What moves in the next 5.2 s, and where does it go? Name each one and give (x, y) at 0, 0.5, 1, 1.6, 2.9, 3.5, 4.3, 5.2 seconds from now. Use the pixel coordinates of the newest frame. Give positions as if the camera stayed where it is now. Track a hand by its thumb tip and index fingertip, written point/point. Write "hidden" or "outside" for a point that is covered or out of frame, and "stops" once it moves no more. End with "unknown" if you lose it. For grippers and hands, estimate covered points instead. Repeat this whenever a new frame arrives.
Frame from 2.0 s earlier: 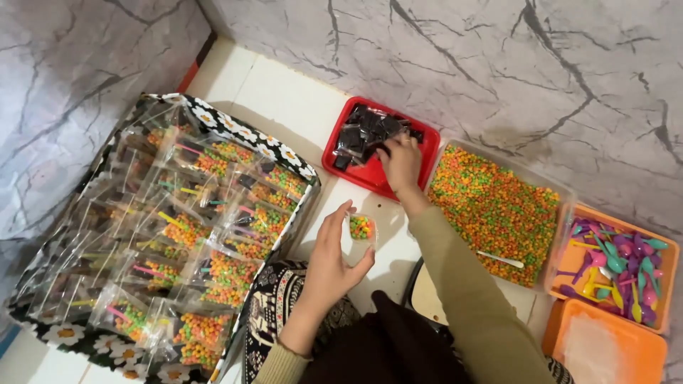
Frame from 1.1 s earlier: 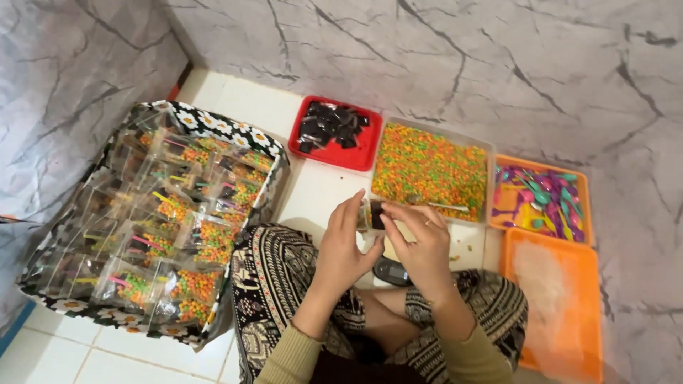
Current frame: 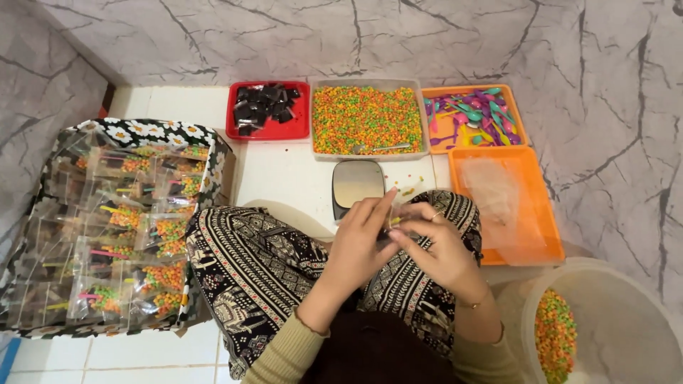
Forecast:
clear bag of colorful cereal: (390, 226) (387, 240) (391, 246) (383, 245) (377, 245) (380, 248) (378, 261) (382, 242)
small dark sachet: (389, 220) (401, 246) (403, 254) hidden hidden hidden (387, 255) hidden
left hand: (401, 240)/(395, 191) (404, 246)/(394, 219) (399, 234)/(396, 228) (395, 237)/(397, 226) (397, 238)/(396, 228) (395, 243)/(397, 234) (387, 246)/(389, 235) (369, 238)/(372, 228)
right hand: (392, 238)/(388, 234) (408, 238)/(403, 226) (409, 241)/(419, 253) (410, 238)/(409, 231) (403, 240)/(403, 236) (403, 245)/(402, 241) (401, 243)/(399, 233) (403, 242)/(400, 228)

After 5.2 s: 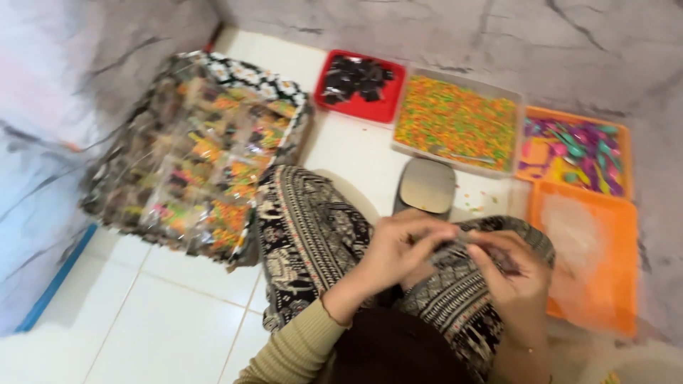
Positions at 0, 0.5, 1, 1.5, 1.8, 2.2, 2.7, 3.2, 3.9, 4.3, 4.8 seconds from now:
clear bag of colorful cereal: (450, 247) (195, 184) (246, 166) (246, 147) hidden hidden hidden hidden hidden hidden hidden
clear plastic bag: hidden hidden hidden hidden hidden hidden (564, 241) (611, 245) (495, 236) (482, 220) (471, 202)
left hand: (446, 239)/(453, 231) (160, 166)/(163, 162) (221, 158)/(225, 149) (225, 152)/(218, 142) (345, 155)/(353, 146) (424, 201)/(436, 200) (417, 221)/(425, 221) (450, 242)/(465, 241) (454, 241)/(455, 237) (462, 252)/(466, 242) (477, 251)/(482, 241)
right hand: (473, 254)/(475, 239) (497, 256)/(499, 233) (464, 255)/(463, 235) (455, 252)/(452, 236) (464, 239)/(462, 224) (584, 281)/(581, 276) (578, 245)/(580, 241) (627, 251)/(633, 250) (532, 229)/(538, 218) (478, 246)/(486, 229) (481, 247)/(481, 232)

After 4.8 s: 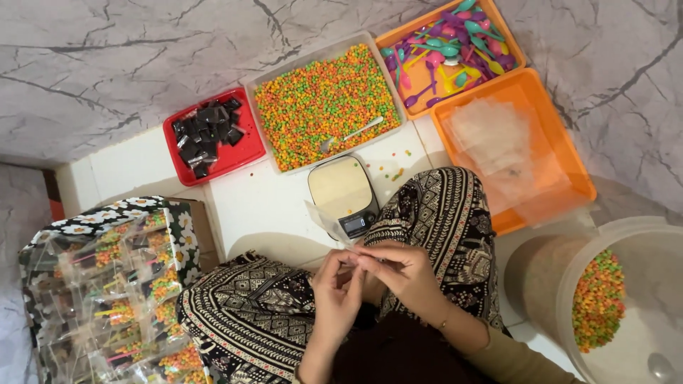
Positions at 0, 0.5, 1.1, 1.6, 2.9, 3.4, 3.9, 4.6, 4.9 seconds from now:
clear plastic bag: (331, 226) (341, 235) (359, 231) (383, 220) (377, 236) (387, 168) (394, 134) (380, 149) (363, 175)
teal plastic spoon: hidden hidden hidden hidden hidden hidden hidden (432, 63) (390, 151)
left hand: (367, 266)/(364, 255) (371, 275)/(364, 268) (365, 277)/(364, 274) (367, 260)/(360, 266) (396, 281)/(376, 207) (405, 189)/(384, 150) (417, 145)/(392, 113) (404, 162)/(372, 127) (384, 186)/(350, 154)
right hand: (362, 266)/(356, 250) (365, 269)/(356, 261) (364, 269)/(349, 248) (369, 250)/(365, 248) (390, 236)/(395, 234) (449, 101)/(449, 108) (440, 51)/(439, 49) (430, 71)/(441, 54) (390, 151)/(399, 120)

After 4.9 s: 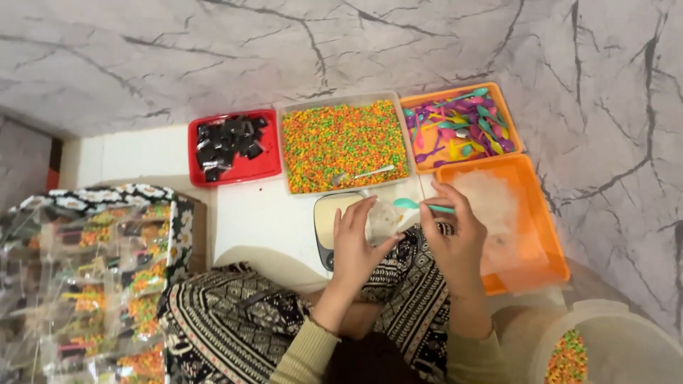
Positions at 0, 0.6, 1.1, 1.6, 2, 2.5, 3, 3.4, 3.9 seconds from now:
clear plastic bag: (384, 221) (379, 257) (319, 223) (274, 159) (265, 149) (270, 152) (294, 153) (313, 147) (292, 151)
teal plastic spoon: (422, 206) (377, 259) (316, 225) (279, 156) (268, 148) (275, 148) hidden hidden hidden
metal spoon: (363, 175) (363, 175) (363, 175) (358, 179) (347, 139) (332, 148) (349, 123) (329, 130) (339, 159)
left hand: (401, 236)/(376, 199) (396, 276)/(373, 230) (342, 230)/(316, 200) (300, 165)/(272, 151) (296, 149)/(254, 137) (299, 155)/(261, 140) (314, 163)/(288, 148) (331, 160)/(304, 141) (316, 156)/(288, 141)
right hand: (422, 206)/(436, 181) (393, 252)/(402, 238) (399, 186)/(401, 184) (377, 175)/(378, 174) (363, 129)/(362, 132) (341, 134)/(339, 143) (373, 103)/(368, 113) (329, 120)/(326, 121) (351, 149)/(348, 157)

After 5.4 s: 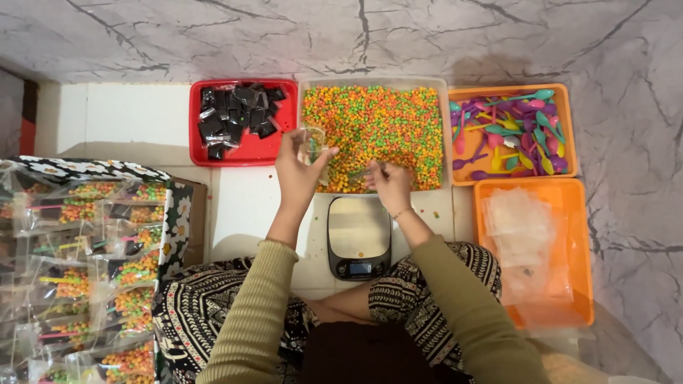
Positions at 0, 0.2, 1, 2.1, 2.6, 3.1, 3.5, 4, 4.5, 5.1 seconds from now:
clear plastic bag: (311, 145) (308, 148) (326, 154) (307, 161) (316, 166) (306, 199) (304, 181) (321, 157) (310, 193) (322, 287)
metal spoon: (370, 171) (369, 172) (353, 145) (382, 130) (357, 154) (379, 176) (381, 167) (368, 131) (389, 164) (364, 176)
left hand: (341, 152)/(306, 134) (341, 154)/(303, 133) (352, 167)/(321, 143) (340, 165)/(306, 147) (347, 171)/(313, 148) (339, 187)/(304, 169) (337, 174)/(301, 156) (354, 159)/(319, 136) (346, 182)/(314, 163) (358, 255)/(325, 215)
right hand: (371, 162)/(367, 171) (383, 158)/(377, 169) (353, 137)/(354, 144) (420, 114)/(406, 126) (369, 160)/(365, 157) (390, 174)/(388, 181) (406, 162)/(398, 167) (393, 118)/(385, 131) (409, 163)/(401, 166) (352, 246)/(349, 244)

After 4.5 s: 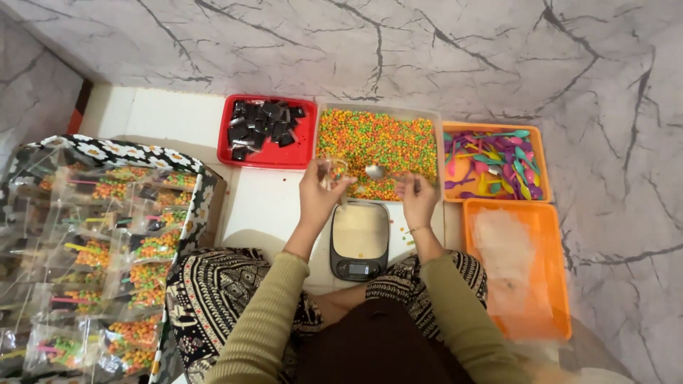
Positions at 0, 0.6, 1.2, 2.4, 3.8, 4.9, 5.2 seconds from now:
clear plastic bag: (334, 174) (341, 246) (363, 236) (361, 234) (346, 182) (351, 175) (349, 176)
metal spoon: (392, 176) (370, 183) (370, 183) (370, 183) (373, 182) (376, 167) (378, 171)
left hand: (357, 182)/(331, 164) (364, 247)/(338, 207) (328, 270)/(288, 235) (327, 265)/(292, 234) (358, 199)/(348, 170) (351, 191)/(348, 161) (351, 193)/(347, 163)
right hand: (409, 175)/(402, 178) (360, 235)/(358, 233) (391, 235)/(391, 230) (418, 236)/(418, 224) (390, 186)/(391, 183) (387, 161)/(387, 161) (398, 156)/(391, 166)

